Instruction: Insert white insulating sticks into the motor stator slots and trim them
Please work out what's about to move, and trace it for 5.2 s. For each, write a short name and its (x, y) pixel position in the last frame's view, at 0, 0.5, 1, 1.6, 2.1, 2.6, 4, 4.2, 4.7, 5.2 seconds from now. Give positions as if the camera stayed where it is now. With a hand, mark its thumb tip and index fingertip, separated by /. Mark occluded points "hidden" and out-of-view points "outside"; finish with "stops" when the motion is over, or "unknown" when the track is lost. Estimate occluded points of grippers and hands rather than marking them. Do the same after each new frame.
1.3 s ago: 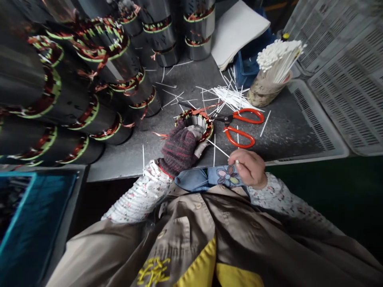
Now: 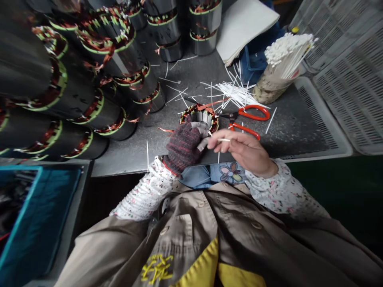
copper-wound motor stator: (199, 124) (207, 125) (211, 128) (203, 125) (203, 125) (203, 125) (204, 125) (202, 126) (202, 125) (199, 129)
red-handled scissors: (244, 119) (244, 119) (244, 119) (244, 119) (244, 119) (244, 119) (244, 119) (244, 119) (243, 124) (239, 130)
white insulating stick: (220, 140) (217, 113) (225, 105) (202, 92) (203, 89) (204, 90) (208, 91) (206, 94) (206, 94) (201, 81)
white insulating stick: hidden hidden hidden (290, 68) (227, 149) (219, 140) (221, 128) (210, 125) (217, 108) hidden
left hand: (209, 136)/(207, 135) (214, 142)/(219, 135) (202, 143)/(205, 136) (219, 140)/(210, 138) (218, 139)/(214, 119) (210, 136)/(205, 112) (209, 133)/(212, 115) (208, 133)/(206, 115) (216, 145)/(204, 136) (209, 150)/(202, 135)
right hand: (233, 144)/(228, 157) (220, 117)/(219, 126) (234, 124)/(229, 127) (276, 71)/(283, 76) (243, 165)/(239, 168) (220, 134)/(218, 142) (235, 102)/(236, 125) (224, 89)/(219, 113) (252, 126)/(242, 111) (230, 126)/(228, 116)

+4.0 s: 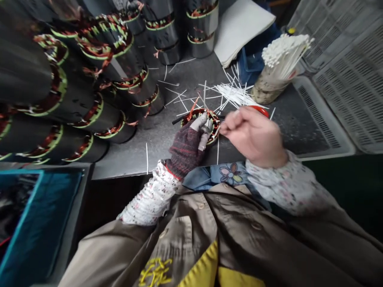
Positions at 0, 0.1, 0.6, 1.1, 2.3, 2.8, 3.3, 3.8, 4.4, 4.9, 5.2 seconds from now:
copper-wound motor stator: (201, 128) (200, 129) (200, 128) (197, 132) (174, 132) (85, 3) (63, 17) stops
red-handled scissors: (259, 112) (259, 112) (242, 125) (237, 131) (247, 118) (247, 118) (247, 118) (240, 121) (251, 114) (257, 113) (257, 113)
copper-wound motor stator: (202, 22) (202, 22) (202, 22) (202, 22) (202, 22) (202, 22) (202, 22) (202, 22) (202, 22) (202, 22) (162, 27)
copper-wound motor stator: (202, 46) (202, 46) (202, 46) (202, 46) (202, 46) (202, 46) (202, 46) (202, 46) (202, 46) (202, 46) (169, 50)
white insulating stick: (205, 94) (203, 97) (204, 97) (198, 84) hidden hidden hidden hidden hidden hidden hidden
white insulating stick: (218, 130) (207, 128) (215, 110) hidden hidden hidden hidden hidden hidden hidden hidden
loose white stick offcuts: (179, 97) (179, 97) (179, 97) (179, 97) (179, 97) (179, 97) (179, 97) (194, 109) (217, 118) (215, 108) (215, 108)
left hand: (207, 135)/(208, 117) (205, 135)/(203, 118) (215, 147)/(203, 138) (208, 152)/(200, 137) (161, 113)/(175, 116) (109, 9)/(84, 13) (169, 139)/(160, 111) (183, 89)/(166, 75) (220, 121)/(220, 88) (171, 54)/(166, 54) (181, 69)/(176, 70)
right hand: (230, 105)/(233, 127) (219, 93)/(216, 115) (251, 127)/(240, 113) (228, 128)/(226, 118) (206, 138)/(203, 123) (156, 105)/(154, 79) (138, 104)/(134, 92) (235, 133)/(236, 120) (230, 149)/(226, 131) (221, 128)/(215, 123) (220, 125)/(218, 124)

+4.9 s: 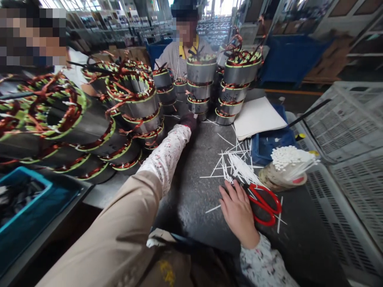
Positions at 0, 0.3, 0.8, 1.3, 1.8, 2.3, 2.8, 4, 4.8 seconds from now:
copper-wound motor stator: (201, 69) (201, 72) (206, 96) (178, 102) (214, 111) hidden hidden (188, 266) (176, 270)
copper-wound motor stator: (200, 90) (200, 94) (202, 119) (209, 124) (218, 131) stops
copper-wound motor stator: (199, 105) (199, 110) (198, 135) (205, 141) (214, 149) stops
copper-wound motor stator: (199, 116) (199, 122) (197, 146) (204, 153) (213, 161) stops
white insulating stick: hidden hidden hidden hidden hidden hidden (296, 170) (217, 252) (208, 227)
left hand: (199, 117)/(196, 115) (203, 129)/(199, 127) (193, 150)/(193, 149) (209, 147)/(203, 123) (230, 122)/(225, 98) unknown
right hand: (221, 197)/(218, 188) (221, 196)/(220, 191) (217, 170)/(217, 167) (229, 132)/(224, 146) (242, 162)/(239, 171) (221, 211)/(220, 199) (286, 169)/(287, 169) outside (211, 230)/(208, 232)

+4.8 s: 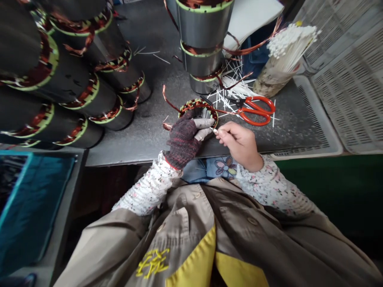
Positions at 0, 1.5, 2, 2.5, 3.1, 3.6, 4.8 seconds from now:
white insulating stick: (215, 132) (221, 120) (219, 99) hidden hidden hidden hidden
white insulating stick: hidden hidden hidden hidden (295, 57) (231, 140) (218, 130)
left hand: (211, 129)/(213, 125) (221, 135)/(218, 129) (208, 135)/(215, 126) unknown
right hand: (219, 130)/(216, 137) (242, 87)/(230, 114) (205, 136)/(208, 135) (212, 132)/(215, 132) (285, 54)/(288, 59) (244, 153)/(242, 160) (216, 130)/(222, 136)

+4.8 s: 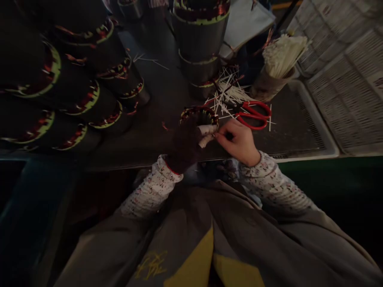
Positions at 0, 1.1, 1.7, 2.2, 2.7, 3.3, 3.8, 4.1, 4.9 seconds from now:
copper-wound motor stator: (199, 124) hidden (206, 125) (208, 124) (202, 120) stops
white insulating stick: (215, 134) (217, 111) (210, 106) (211, 111) (209, 74) stops
white insulating stick: hidden hidden hidden (281, 70) (322, 57) (225, 140) (218, 130) (216, 130) (219, 134)
right hand: (214, 134)/(220, 140) (228, 125)/(225, 128) (221, 138)/(213, 135) (274, 71)/(272, 72) (314, 58)/(312, 61) (238, 146)/(232, 155) (221, 128)/(217, 135) (216, 128)/(219, 136) (238, 132)/(238, 146)

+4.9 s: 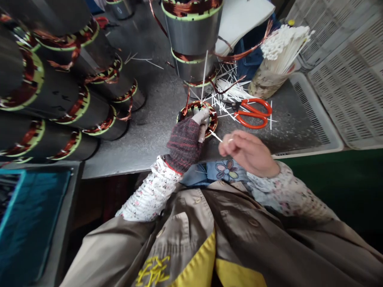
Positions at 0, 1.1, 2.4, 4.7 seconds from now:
red-handled scissors: (249, 112) (249, 112) (235, 131) (251, 122)
copper-wound motor stator: (198, 121) (199, 128) (196, 130) (152, 92)
copper-wound motor stator: (193, 24) (193, 24) (193, 24) (185, 127)
white insulating stick: (205, 76) (215, 79) (208, 77) hidden
white insulating stick: (218, 139) (213, 125) hidden hidden
left hand: (203, 125)/(210, 111) (201, 130)/(194, 124) (208, 150)/(197, 140) (205, 141)/(195, 136)
right hand: (238, 137)/(239, 150) (213, 133)/(210, 133) (229, 125)/(225, 115) (247, 123)/(245, 121)

